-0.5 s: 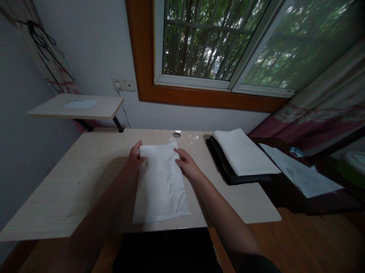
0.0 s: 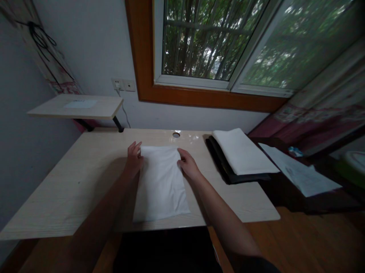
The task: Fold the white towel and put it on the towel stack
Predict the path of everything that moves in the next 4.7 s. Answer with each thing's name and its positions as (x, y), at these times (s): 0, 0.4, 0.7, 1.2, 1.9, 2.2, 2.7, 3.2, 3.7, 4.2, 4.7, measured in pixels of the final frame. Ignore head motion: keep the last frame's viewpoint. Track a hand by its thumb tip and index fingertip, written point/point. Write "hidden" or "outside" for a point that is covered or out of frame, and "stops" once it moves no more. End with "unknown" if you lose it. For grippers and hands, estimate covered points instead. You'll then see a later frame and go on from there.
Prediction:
white towel: (161, 180) (161, 181) (161, 182) (162, 181) (159, 159) (160, 161) (160, 161) (161, 164) (160, 162) (161, 166) (164, 174)
left hand: (141, 157)/(142, 143) (158, 174)/(159, 164) (150, 177)/(151, 165) (157, 198)/(162, 185) (155, 172)/(159, 163) (151, 175)/(155, 166) (144, 190)/(147, 189) (141, 193)/(141, 194) (155, 170)/(157, 160) (154, 176)/(155, 165) (157, 185)/(158, 173)
right hand: (180, 162)/(177, 149) (163, 171)/(162, 160) (171, 172)/(172, 161) (174, 185)/(171, 172) (162, 167)/(162, 157) (176, 171)/(174, 161) (182, 187)/(178, 186) (187, 190)/(184, 189) (161, 171)/(161, 161) (166, 177)/(169, 163) (172, 187)/(174, 171)

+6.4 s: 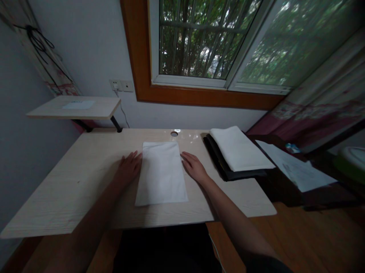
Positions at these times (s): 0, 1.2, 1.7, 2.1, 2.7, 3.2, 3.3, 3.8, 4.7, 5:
left hand: (139, 164)/(142, 155) (138, 204)/(154, 193) (136, 196)/(149, 192) (140, 163)/(140, 163) (143, 175)/(140, 161) (144, 164)/(143, 160) (144, 164)/(143, 162) (143, 164)/(142, 164) (142, 165)/(141, 159) (143, 166)/(141, 163)
right hand: (184, 161)/(181, 154) (186, 187)/(180, 184) (189, 192)/(183, 189) (182, 165)/(182, 165) (181, 174)/(182, 163) (181, 165)/(181, 162) (181, 164)/(182, 161) (180, 162)/(181, 164) (178, 162)/(180, 155) (180, 161)/(180, 154)

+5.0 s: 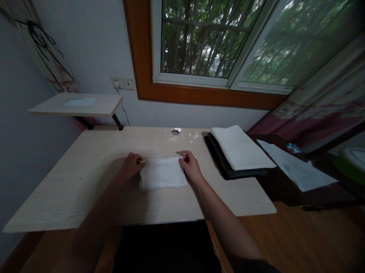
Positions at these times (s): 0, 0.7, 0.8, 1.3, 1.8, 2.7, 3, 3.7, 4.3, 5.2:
white towel: (163, 173) (162, 170) (163, 170) (162, 170) (162, 170) (162, 170) (160, 172) (159, 165) (159, 164) (154, 169)
left hand: (144, 163)/(142, 161) (143, 157)/(141, 152) (142, 157)/(142, 151) (158, 169)/(160, 159) (150, 167)/(150, 159) (153, 175)/(155, 164) (133, 175)/(137, 165) (141, 183)/(147, 174) (141, 182)/(145, 176) (139, 189)/(141, 190)
right hand: (181, 159)/(181, 153) (179, 153)/(179, 152) (179, 153)/(178, 149) (164, 165)/(164, 156) (174, 165)/(175, 155) (170, 172)/(169, 160) (177, 173)/(175, 161) (176, 178)/(172, 172) (185, 171)/(179, 168) (177, 173)/(175, 174)

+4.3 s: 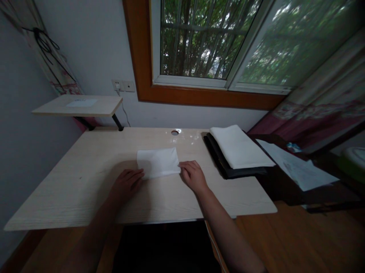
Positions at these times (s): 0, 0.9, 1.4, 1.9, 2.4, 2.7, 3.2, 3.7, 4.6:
white towel: (159, 163) (153, 168) (154, 169) (153, 169) (153, 169) (154, 169) (153, 169) (152, 170) (159, 167)
left hand: (140, 181)/(144, 175) (138, 188)/(140, 188) (138, 189)/(141, 190) (134, 174)/(139, 167) (134, 174)/(137, 165) (137, 176)/(141, 165) (141, 179)/(146, 168) (142, 178)/(145, 167) (141, 188)/(145, 187)
right hand: (184, 170)/(178, 167) (176, 172)/(174, 173) (177, 171)/(174, 172) (177, 171)/(174, 172) (178, 169)/(176, 170) (174, 169)/(170, 166) (148, 171)/(147, 159) (158, 159)/(159, 149) (170, 166)/(167, 166)

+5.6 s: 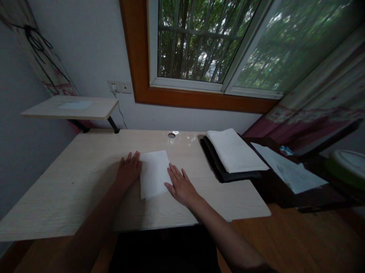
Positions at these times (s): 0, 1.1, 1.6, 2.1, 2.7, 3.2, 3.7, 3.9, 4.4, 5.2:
white towel: (155, 174) (154, 176) (158, 175) (163, 170) (162, 177) (191, 162) (233, 146) (231, 147) stops
left hand: (141, 164)/(142, 154) (141, 168)/(142, 160) (138, 165)/(140, 157) (149, 159)/(151, 153) (154, 168)/(153, 158) (153, 169)/(152, 154) (152, 167)/(151, 154) (151, 167)/(150, 154) (151, 167)/(152, 156) (153, 168)/(156, 159)

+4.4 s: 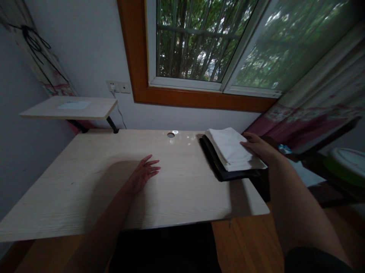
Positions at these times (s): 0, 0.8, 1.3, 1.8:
right hand: (241, 142)/(242, 133) (215, 137)/(217, 132) (206, 145)/(208, 136) (202, 153)/(200, 145)

